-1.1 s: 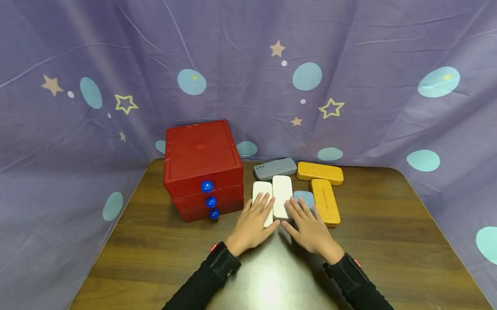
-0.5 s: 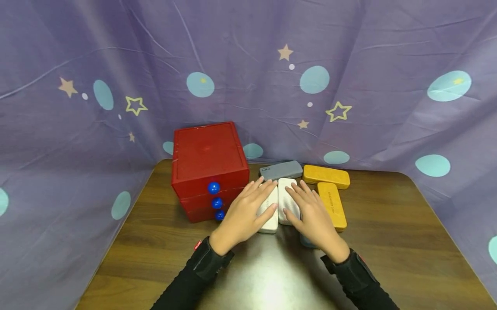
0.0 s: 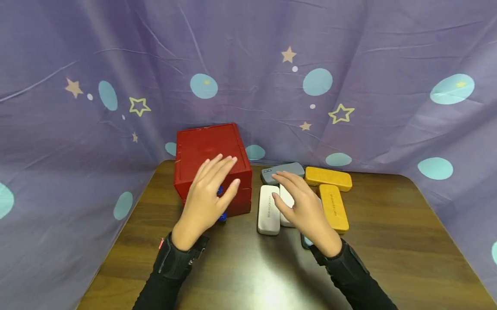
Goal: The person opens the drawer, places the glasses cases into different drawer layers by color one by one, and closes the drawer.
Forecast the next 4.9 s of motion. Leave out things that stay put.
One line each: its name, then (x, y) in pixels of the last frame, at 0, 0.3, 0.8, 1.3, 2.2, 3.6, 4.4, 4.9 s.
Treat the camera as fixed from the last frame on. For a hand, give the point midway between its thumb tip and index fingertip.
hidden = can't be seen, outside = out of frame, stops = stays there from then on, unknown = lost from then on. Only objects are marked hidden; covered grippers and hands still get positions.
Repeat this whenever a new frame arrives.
red drawer with blue knob: (239, 182) (239, 182) (239, 182) (204, 186) (206, 185) (218, 212) stops
left hand: (241, 171) (199, 154) (181, 151) (187, 146) (183, 159) stops
right hand: (278, 186) (253, 185) (225, 189) (214, 192) (214, 190) (221, 234) (232, 228) (283, 169)

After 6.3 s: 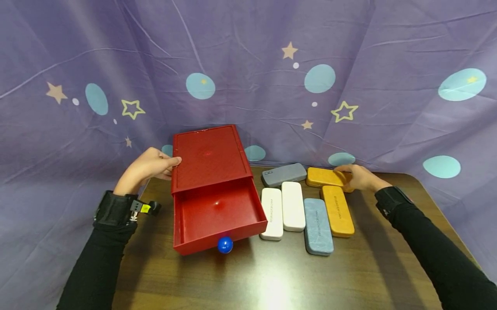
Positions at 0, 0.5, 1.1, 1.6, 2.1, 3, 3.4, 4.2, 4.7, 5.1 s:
yellow glasses case: (330, 178) (330, 177) (326, 178) (327, 179) (325, 178) (325, 179) (320, 174) (294, 158) (273, 158) (256, 173)
right hand: (345, 180) (345, 181) (344, 183) (347, 182) (352, 184) (347, 179) (343, 176) (321, 162) (288, 168) (271, 184)

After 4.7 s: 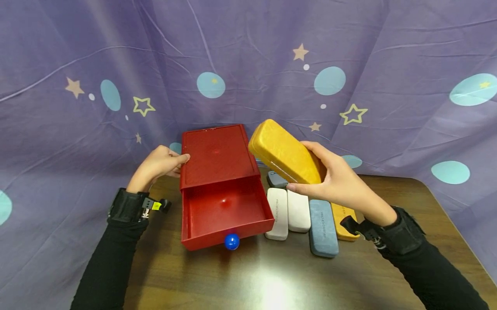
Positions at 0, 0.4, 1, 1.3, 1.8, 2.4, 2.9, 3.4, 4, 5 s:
yellow glasses case: (287, 156) (269, 171) (252, 188) (245, 193) (235, 199) (227, 201) (224, 201) (218, 202) (213, 204) (211, 207)
right hand: (297, 169) (280, 183) (263, 197) (256, 200) (248, 206) (239, 214) (234, 214) (224, 215) (215, 214) (213, 214)

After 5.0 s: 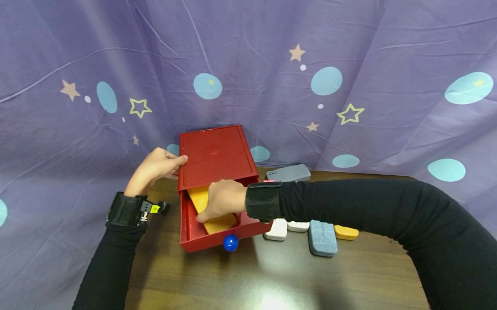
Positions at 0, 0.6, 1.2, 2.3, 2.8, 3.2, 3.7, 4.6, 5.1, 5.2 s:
right hand: (211, 215) (209, 213) (220, 211) (272, 167) (312, 168) (320, 168) (310, 167) (302, 173) stops

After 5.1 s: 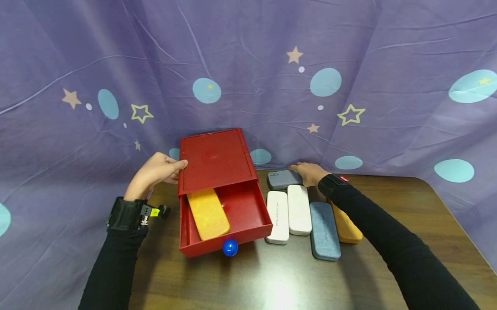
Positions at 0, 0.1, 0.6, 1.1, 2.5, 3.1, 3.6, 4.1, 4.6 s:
gray glasses case: (290, 179) (289, 179) (291, 179) (294, 177) (293, 177) (290, 154) (285, 143) (265, 154) (251, 179)
right hand: (302, 176) (302, 176) (305, 178) (310, 177) (304, 175) (303, 157) (297, 146) (284, 155) (274, 179)

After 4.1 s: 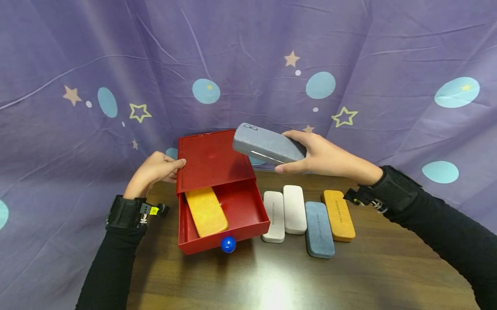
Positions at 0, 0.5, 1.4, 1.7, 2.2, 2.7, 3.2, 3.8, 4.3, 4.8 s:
gray glasses case: (270, 146) (260, 169) (249, 199) (249, 199) (244, 198) (243, 200) (238, 199) stops
right hand: (281, 154) (272, 177) (261, 208) (259, 210) (256, 207) (255, 209) (249, 210) (241, 209) (236, 206) (235, 206)

